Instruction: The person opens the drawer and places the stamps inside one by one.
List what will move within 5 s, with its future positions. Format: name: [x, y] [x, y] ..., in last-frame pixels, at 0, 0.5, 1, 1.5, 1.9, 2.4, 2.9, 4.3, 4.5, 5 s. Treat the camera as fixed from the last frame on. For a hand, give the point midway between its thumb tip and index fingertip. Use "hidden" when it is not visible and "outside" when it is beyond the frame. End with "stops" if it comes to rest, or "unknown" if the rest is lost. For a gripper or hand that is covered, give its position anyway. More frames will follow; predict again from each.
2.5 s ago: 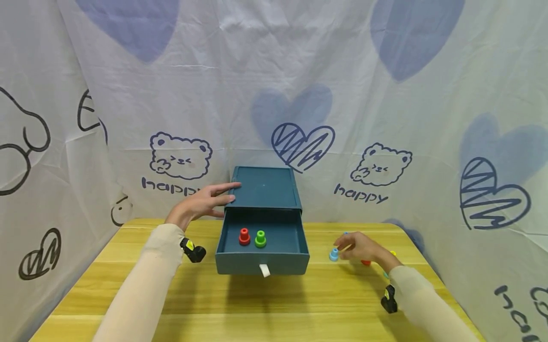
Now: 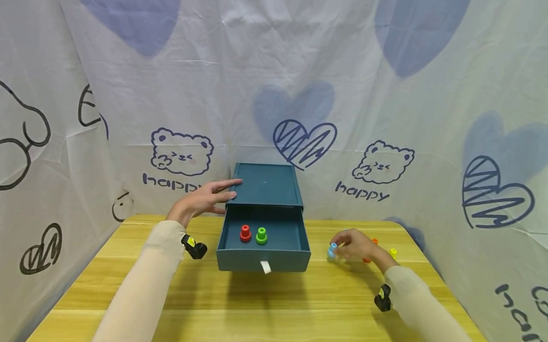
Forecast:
light blue stamp: [332, 250] [329, 248] [328, 244] [333, 236] [337, 230] [335, 224] [330, 219] [290, 213] [285, 213] [276, 219]
right hand: [327, 244] [322, 244] [323, 239] [327, 233] [331, 227] [329, 221] [324, 216] [288, 210] [283, 210] [274, 214]

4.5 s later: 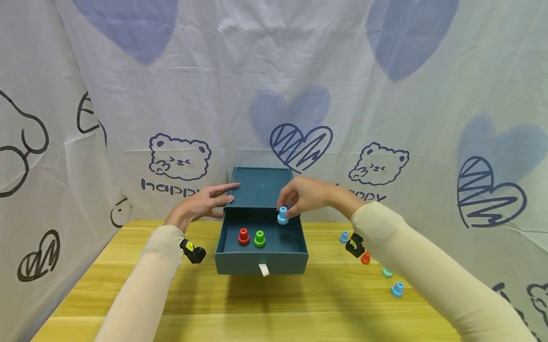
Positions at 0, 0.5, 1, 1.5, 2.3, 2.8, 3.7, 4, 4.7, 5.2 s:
light blue stamp: [283, 216] [274, 222] [271, 230] stops
blue stamp: [398, 290] [398, 290] [398, 290] [398, 290] [398, 290] [398, 290] [398, 290] [397, 290] [388, 270] [375, 248]
right hand: [280, 213] [271, 217] [269, 222] [281, 210] [335, 217] [365, 243] [393, 278] [391, 283] [380, 262] [367, 242]

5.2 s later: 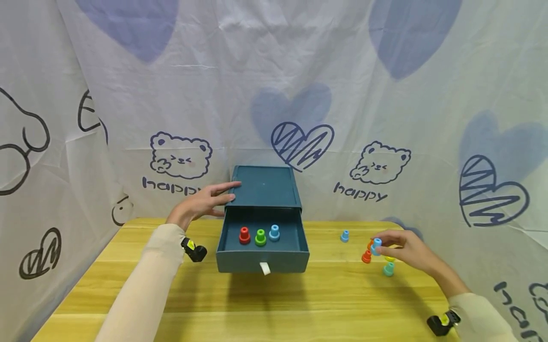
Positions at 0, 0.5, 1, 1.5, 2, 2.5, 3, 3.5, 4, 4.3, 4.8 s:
blue stamp: [377, 247] [368, 235] [358, 227] [345, 220] [329, 215] [311, 211] [298, 217] [287, 226] [283, 234] [281, 246] [281, 246]
right hand: [367, 240] [359, 230] [349, 224] [338, 218] [323, 214] [305, 210] [294, 215] [283, 225] [280, 231] [280, 230] [282, 224]

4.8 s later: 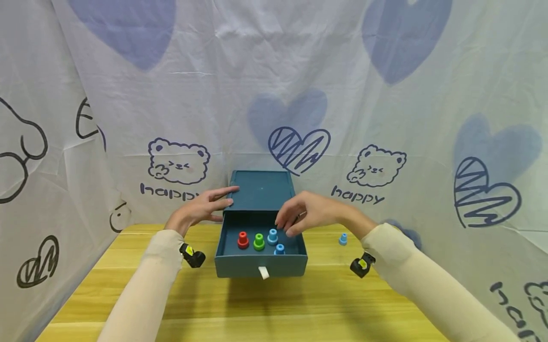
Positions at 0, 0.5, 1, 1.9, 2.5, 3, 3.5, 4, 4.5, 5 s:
teal drawer with white pull tab: [261, 265] [261, 265] [261, 265] [261, 265] [261, 265] [260, 264] [261, 263] [260, 254] [260, 236] [261, 221]
right hand: [281, 227] [285, 225] [291, 230] [285, 254] [270, 271] [263, 270] [263, 270] [260, 259] [259, 241] [260, 227]

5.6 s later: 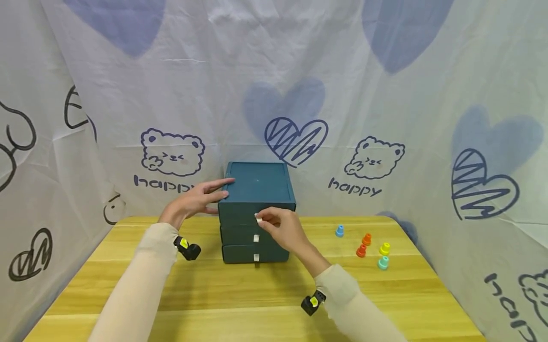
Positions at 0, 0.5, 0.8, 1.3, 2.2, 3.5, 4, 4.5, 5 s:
teal drawer with white pull tab: [256, 235] [256, 235] [256, 235] [256, 235] [256, 249] [256, 265] [257, 274] [258, 285] [257, 285]
right hand: [256, 218] [258, 233] [254, 237] [254, 237] [254, 252] [255, 270] [255, 279] [257, 291] [256, 292]

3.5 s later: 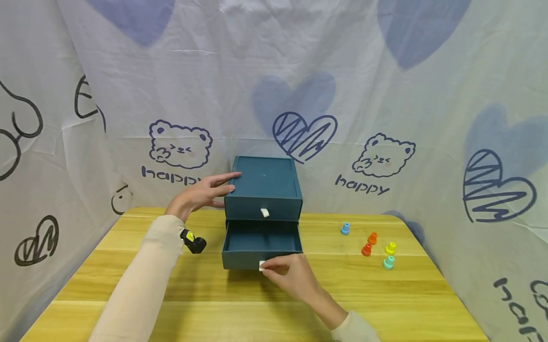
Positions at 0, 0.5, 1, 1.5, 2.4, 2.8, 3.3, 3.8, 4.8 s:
teal drawer with white pull tab: [262, 260] [262, 269] [263, 279] stops
right hand: [260, 265] [261, 274] [262, 285] [262, 286] [263, 289] [263, 290] [294, 263] [342, 239] [381, 252]

